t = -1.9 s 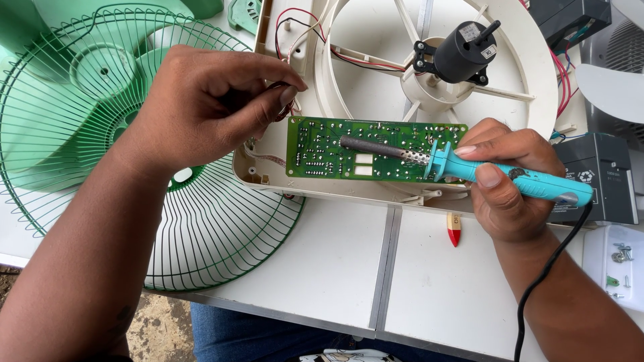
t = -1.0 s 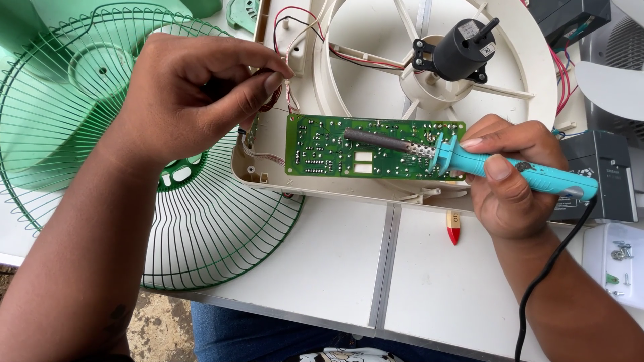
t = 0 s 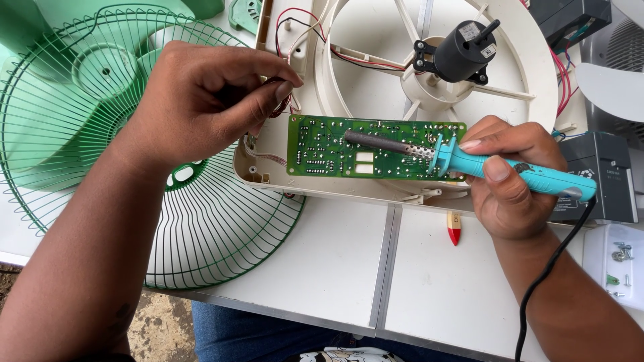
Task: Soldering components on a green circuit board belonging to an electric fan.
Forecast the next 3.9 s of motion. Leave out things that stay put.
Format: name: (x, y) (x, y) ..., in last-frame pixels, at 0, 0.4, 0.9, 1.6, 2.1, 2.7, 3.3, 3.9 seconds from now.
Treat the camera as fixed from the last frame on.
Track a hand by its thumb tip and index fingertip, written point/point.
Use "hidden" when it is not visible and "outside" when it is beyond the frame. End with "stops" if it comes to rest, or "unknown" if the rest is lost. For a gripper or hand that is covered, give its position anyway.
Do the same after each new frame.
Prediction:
turquoise soldering iron: (472, 163) (471, 163) (460, 167) (479, 157) (538, 165) (489, 127) (428, 175) (433, 176)
small coil of solder wire: (276, 99) (281, 103) (283, 104) (279, 98) outside (236, 16) (254, 19) (242, 150)
left hand: (285, 87)/(293, 77) (291, 92)/(300, 85) (291, 94)/(301, 85) (287, 84)/(295, 76) outside (250, 13)/outside (285, 14)/(279, 8) (251, 135)/(250, 136)
right hand: (494, 165)/(480, 153) (495, 164)/(479, 153) (478, 171)/(466, 156) (513, 172)/(496, 147) (568, 216)/(577, 165) (477, 167)/(473, 138) (400, 206)/(410, 190) (405, 204)/(414, 187)

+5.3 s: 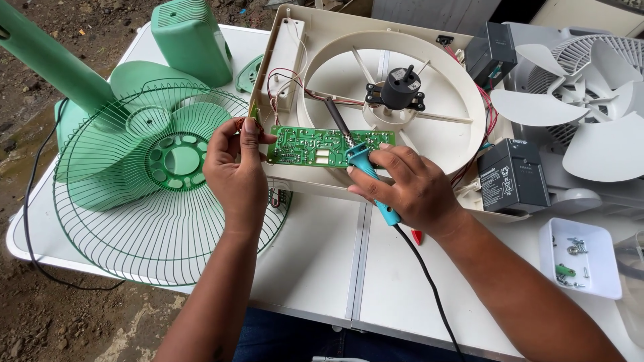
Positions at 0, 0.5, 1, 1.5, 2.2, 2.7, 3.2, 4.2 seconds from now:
turquoise soldering iron: (363, 163) (388, 154) (430, 122) (438, 125) (443, 114) (467, 130) (453, 130) (481, 139)
small coil of solder wire: (245, 133) (288, 155) hidden hidden (350, 84) (342, 92) (352, 93) (350, 93)
left hand: (248, 123)/(251, 125) (285, 147)/(284, 145) (299, 159)/(296, 152) (347, 69)/(343, 64) (337, 84)/(335, 94) (312, 97)/(320, 105) (339, 90)/(324, 104) (345, 91)/(363, 95)
right hand: (349, 186)/(350, 170) (383, 176)/(386, 152) (437, 139)/(443, 113) (438, 145)/(439, 122) (459, 120)/(452, 114) (506, 114)/(477, 127) (491, 113)/(455, 126) (534, 105)/(491, 135)

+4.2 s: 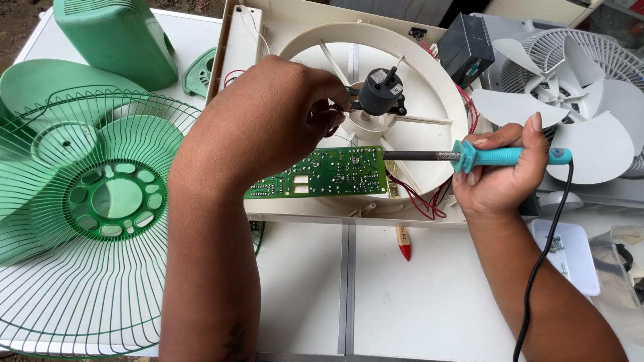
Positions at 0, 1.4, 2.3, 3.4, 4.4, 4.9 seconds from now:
turquoise soldering iron: (478, 157) (473, 163) (470, 166) (468, 169) stops
small coil of solder wire: (333, 114) (330, 126) (329, 132) (327, 132) stops
left hand: (328, 111)/(348, 115) (310, 125)/(315, 141) (308, 131)/(324, 144) (306, 130)/(318, 144) (297, 135)/(299, 143) (294, 133)/(297, 144)
right hand: (538, 121)/(489, 153) (513, 128)/(484, 158) (512, 132)/(478, 160) (512, 136)/(477, 162) (507, 143)/(476, 169) (507, 143)/(475, 168)

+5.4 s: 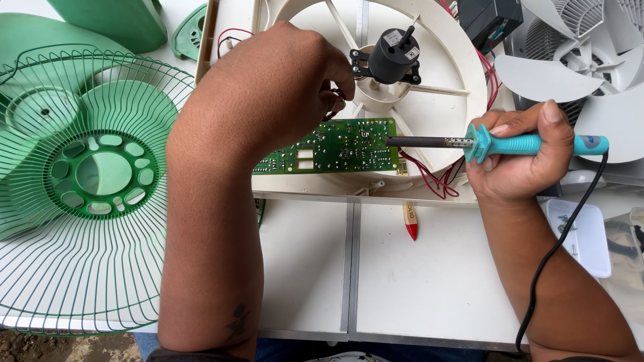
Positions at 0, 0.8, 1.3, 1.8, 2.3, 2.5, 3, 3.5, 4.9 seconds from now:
small coil of solder wire: (333, 100) (345, 94) (342, 93) (338, 94) (340, 95) (340, 95) (340, 94) (339, 94) (340, 76)
left hand: (311, 97)/(326, 116) (325, 90)/(343, 106) (317, 91)/(319, 108) (306, 97)/(310, 111) (302, 101)/(310, 109) (306, 98)/(312, 106) (305, 98)/(310, 105) (311, 93)/(318, 108) (317, 84)/(331, 94)
right hand: (551, 108)/(504, 137) (550, 111)/(504, 138) (549, 111)/(503, 140) (549, 112)/(504, 140) (547, 113)/(503, 142) (545, 116)/(500, 144) (541, 117)/(498, 144) (539, 118)/(496, 145) (552, 108)/(505, 134)

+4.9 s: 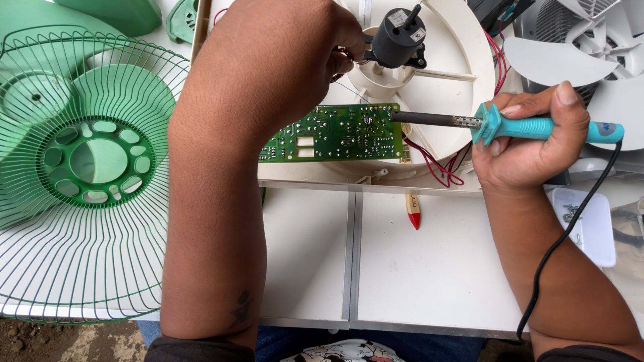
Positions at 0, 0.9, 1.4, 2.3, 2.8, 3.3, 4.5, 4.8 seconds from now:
small coil of solder wire: (342, 57) (345, 57) (351, 45) (355, 52) (354, 53) (355, 52) (354, 53) (350, 47)
left hand: (318, 66)/(333, 77) (310, 64)/(308, 70) (313, 44)/(311, 56) (316, 58)/(317, 66) (314, 61)/(318, 68) (317, 53)/(318, 64) (317, 59)/(317, 63) (323, 42)/(319, 59)
right hand: (565, 91)/(515, 119) (566, 93)/(512, 121) (570, 92)/(517, 120) (564, 96)/(516, 120) (551, 100)/(504, 129) (572, 91)/(520, 112) stops

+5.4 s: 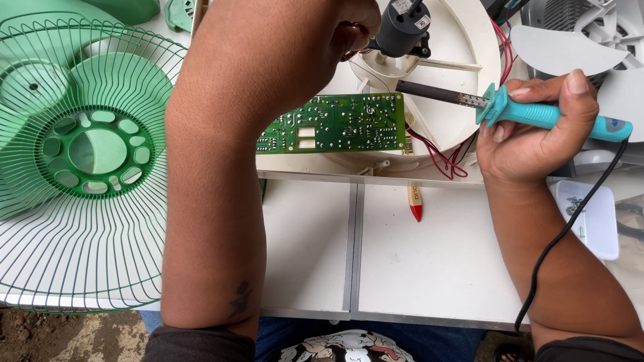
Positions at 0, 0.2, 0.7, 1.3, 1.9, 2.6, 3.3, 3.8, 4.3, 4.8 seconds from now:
left hand: (313, 45)/(314, 50) (315, 38)/(317, 55) (314, 43)/(315, 46) (316, 47)/(316, 47) (318, 46)/(318, 48) (327, 34)/(321, 44) (325, 44)/(322, 51) (321, 46)/(323, 54) (318, 36)/(322, 52) (322, 35)/(322, 49)

